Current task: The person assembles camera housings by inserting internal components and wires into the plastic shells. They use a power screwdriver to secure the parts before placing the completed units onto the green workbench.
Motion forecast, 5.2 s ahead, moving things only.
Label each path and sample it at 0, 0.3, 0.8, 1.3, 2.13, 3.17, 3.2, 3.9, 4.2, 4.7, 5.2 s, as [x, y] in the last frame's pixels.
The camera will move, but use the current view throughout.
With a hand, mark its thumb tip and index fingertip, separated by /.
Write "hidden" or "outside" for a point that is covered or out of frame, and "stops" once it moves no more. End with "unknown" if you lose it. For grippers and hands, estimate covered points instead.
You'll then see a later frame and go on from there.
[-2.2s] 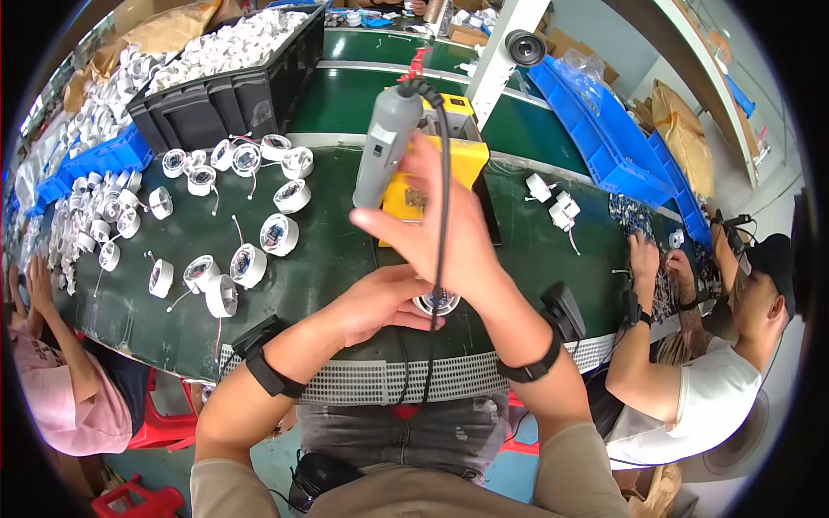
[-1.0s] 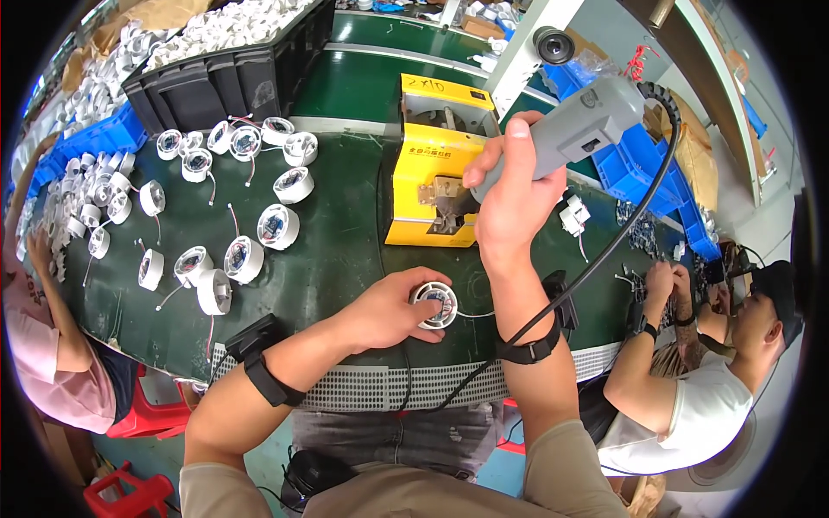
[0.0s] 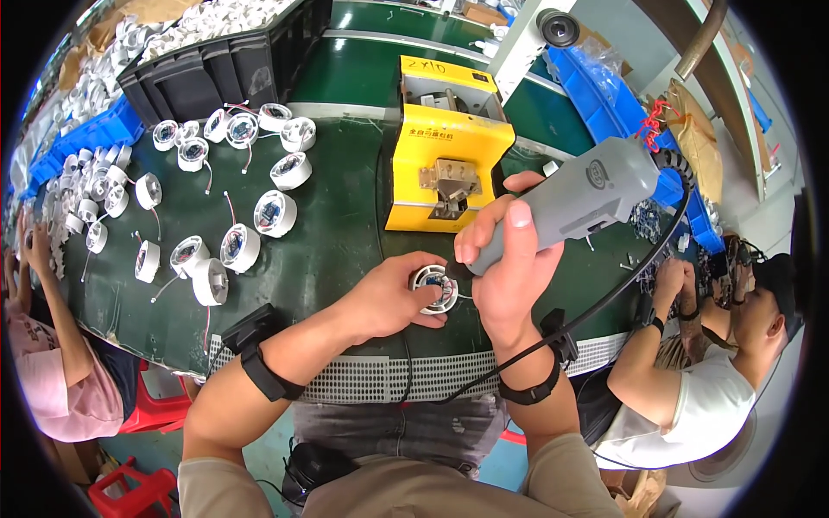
gray electric screwdriver: [565, 207] [563, 206] [506, 187] [506, 187] [401, 116] [572, 129] [571, 129] [569, 201] [542, 200] [578, 203] [570, 207]
white round camera housing: [434, 289] [437, 287] [231, 177] [191, 172] stops
white round camera housing: hidden hidden [589, 208] [573, 215] [434, 290] [433, 281] stops
left hand: [442, 289]/[449, 271] [445, 288]/[450, 272] [245, 171]/[212, 135] [405, 284]/[399, 272] [450, 292]/[458, 273] [447, 281]/[448, 266] stops
right hand: [515, 200]/[506, 179] [503, 210]/[497, 187] [569, 199]/[589, 187] [560, 227]/[581, 204] [366, 184]/[403, 118] [526, 108]/[525, 103] [527, 108]/[524, 103] [510, 194]/[509, 168] [482, 200]/[485, 180] [529, 193]/[518, 174] [515, 198]/[506, 178]

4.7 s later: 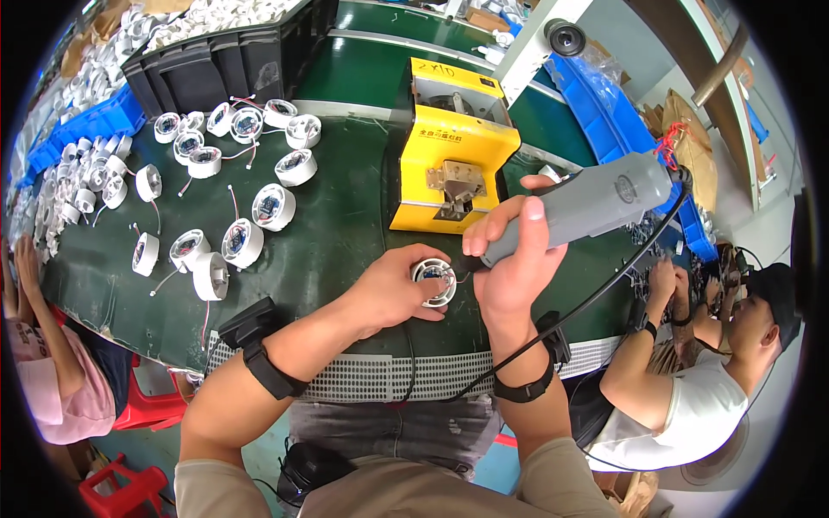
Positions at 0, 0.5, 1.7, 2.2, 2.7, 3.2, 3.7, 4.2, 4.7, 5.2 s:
gray electric screwdriver: [580, 207] [573, 211] [439, 149] [439, 149] [439, 149] [439, 149] [439, 149] [439, 149] [439, 149] [439, 124]
white round camera housing: [434, 282] [433, 282] [235, 146] [219, 163] stops
white round camera housing: [549, 174] [549, 174] [546, 179] [462, 290] [442, 262] [437, 271] [440, 281] [433, 291] [434, 279] [426, 286]
left hand: [448, 281]/[449, 265] [446, 282]/[448, 267] [283, 167]/[276, 160] [472, 289]/[478, 267] [454, 277]/[454, 236] [452, 260]/[457, 245] [446, 255]/[456, 252] [446, 253]/[449, 265] [456, 276]/[455, 251] [440, 273]/[447, 251]
right hand: [535, 196]/[524, 178] [521, 200]/[512, 181] [550, 187]/[566, 176] [476, 317]/[481, 307] [484, 263]/[483, 247] [473, 293]/[476, 275] [467, 280]/[465, 261] [453, 300]/[449, 286] [453, 283]/[459, 257] [383, 178]/[423, 135]

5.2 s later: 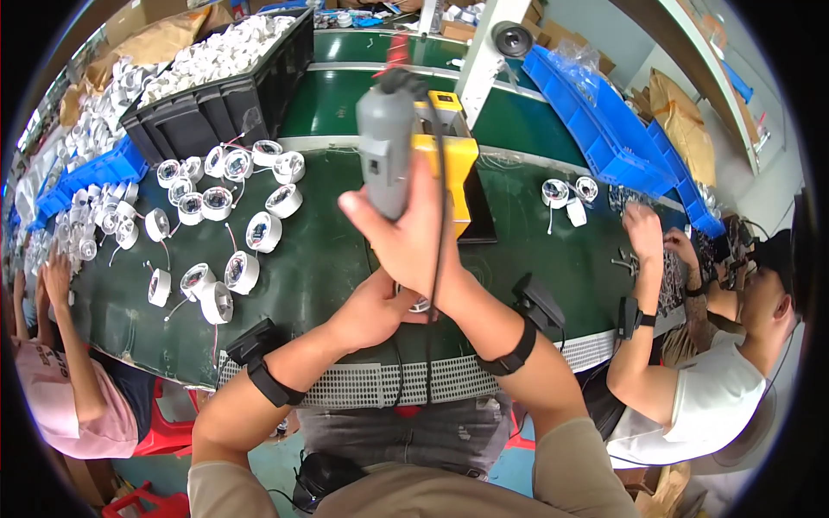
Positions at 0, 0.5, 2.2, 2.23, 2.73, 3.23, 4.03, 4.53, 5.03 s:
gray electric screwdriver: [386, 149] [540, 139] [543, 160] [542, 150] [521, 125] [544, 206] [509, 206] [363, 147] [363, 147]
white round camera housing: [414, 298] [422, 291] [418, 290] [419, 290] [423, 289] [420, 291] [408, 290] [231, 204] [238, 208]
white round camera housing: [554, 193] [554, 193] [554, 193] [554, 193] [554, 193] hidden hidden [552, 192] [516, 217]
left hand: [423, 284]/[430, 262] [427, 290]/[435, 272] [423, 291]/[430, 272] [423, 292]/[431, 272] [426, 290]/[433, 271] [423, 290]/[432, 273] [416, 288]/[424, 271] [251, 195]/[214, 163] [357, 302]/[347, 305]
right hand: [350, 203]/[385, 159] [515, 130]/[501, 113] [522, 170]/[498, 145] [517, 155]/[496, 136] [490, 120]/[482, 115] [524, 206]/[497, 175] [473, 228]/[461, 194] [539, 196]/[563, 172] [517, 234]/[522, 191]

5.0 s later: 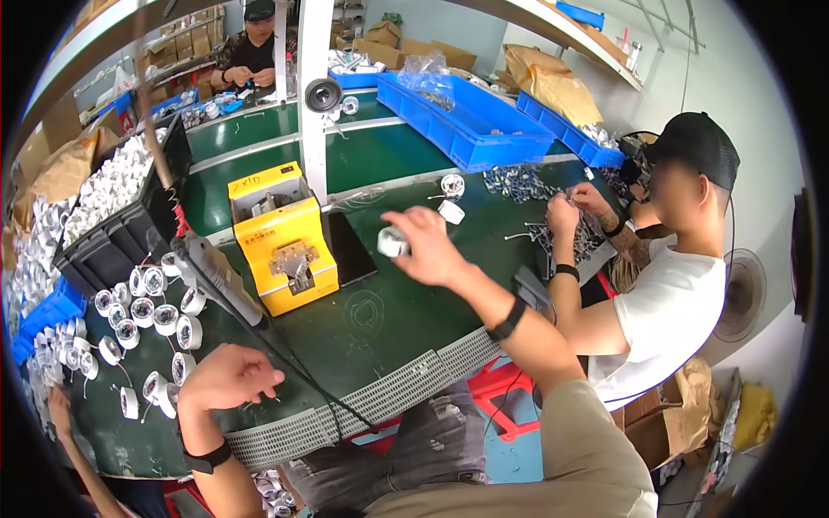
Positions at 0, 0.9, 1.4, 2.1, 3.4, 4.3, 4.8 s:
gray electric screwdriver: [220, 280] [220, 280] [220, 280] [220, 280] [336, 171] [340, 240] [328, 243]
white round camera housing: [392, 242] [318, 335] [320, 339] [321, 335] [323, 341] stops
left hand: [275, 365]/[272, 371] [292, 315]/[320, 304] [308, 321]/[322, 305] [329, 338]/[322, 315] [329, 337]/[331, 324] stops
right hand: [399, 257]/[386, 218] [333, 345]/[321, 325] [341, 343]/[334, 328] [334, 335]/[329, 312] [301, 192]/[309, 171] [309, 264]/[316, 232] [306, 266]/[312, 236]

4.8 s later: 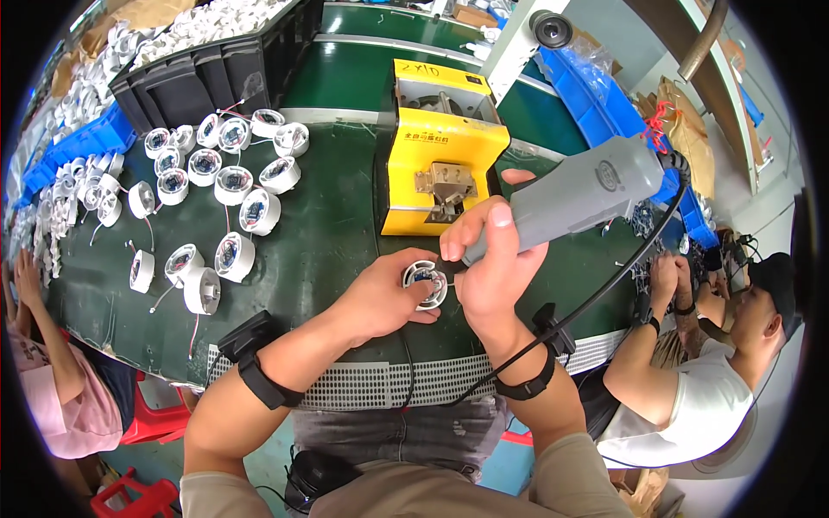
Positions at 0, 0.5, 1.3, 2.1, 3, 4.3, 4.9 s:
gray electric screwdriver: [565, 201] [511, 187] [416, 151] [416, 151] [416, 151] [416, 151] [432, 151]
white round camera housing: [425, 285] [416, 284] [221, 214] stops
white round camera housing: [589, 211] [589, 211] [551, 239] [430, 310] [429, 278] [443, 281] [425, 286]
left hand: [436, 282]/[440, 265] [423, 282]/[430, 263] [291, 236]/[281, 238] [425, 332]/[464, 273] [415, 248]/[451, 247] [432, 273]/[457, 229] [435, 275]/[436, 257]
right hand: [494, 203]/[502, 170] [436, 217]/[442, 183] [532, 248]/[566, 206] [474, 285]/[469, 262] [452, 292]/[462, 294] [447, 296]/[455, 280] [388, 212]/[450, 131]

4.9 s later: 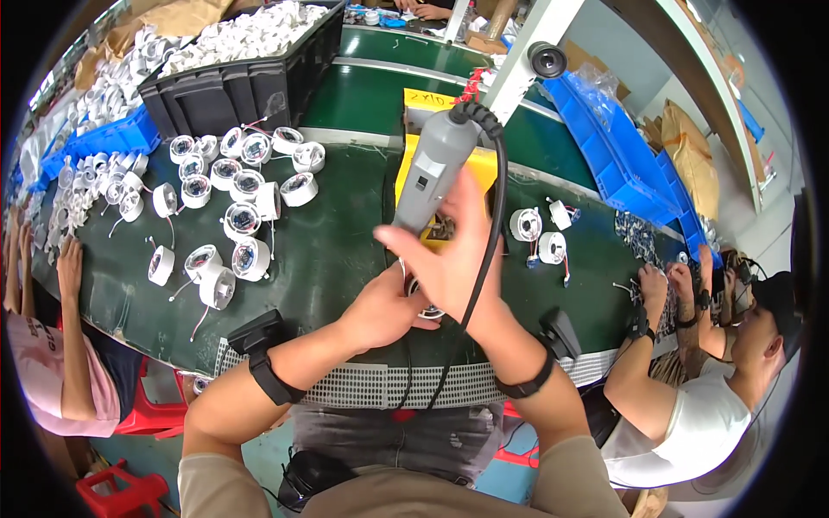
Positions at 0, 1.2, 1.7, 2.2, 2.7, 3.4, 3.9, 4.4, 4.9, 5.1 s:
gray electric screwdriver: [431, 175] [557, 212] [540, 225] [365, 148] stops
white round camera housing: [426, 299] [427, 291] [426, 292] [352, 256] [283, 214] stops
white round camera housing: [552, 247] [552, 247] [552, 247] [552, 247] [552, 247] [447, 304] [444, 301] [444, 291] [459, 303] [459, 307]
left hand: [435, 289]/[438, 274] [427, 283]/[436, 274] [427, 282]/[435, 274] [356, 252]/[346, 223] [424, 321]/[417, 313] [445, 278]/[463, 281] [435, 269]/[453, 277] [433, 271]/[449, 267] [442, 299]/[470, 268] [449, 307]/[470, 264]
right hand: [394, 228]/[451, 158] [508, 207]/[515, 187] [483, 222]/[493, 201] [545, 244]/[544, 203] [544, 264]/[569, 246] [461, 321]/[468, 288] [453, 316]/[458, 327] [484, 304]/[490, 294] [457, 310]/[466, 293] [454, 307]/[470, 290]

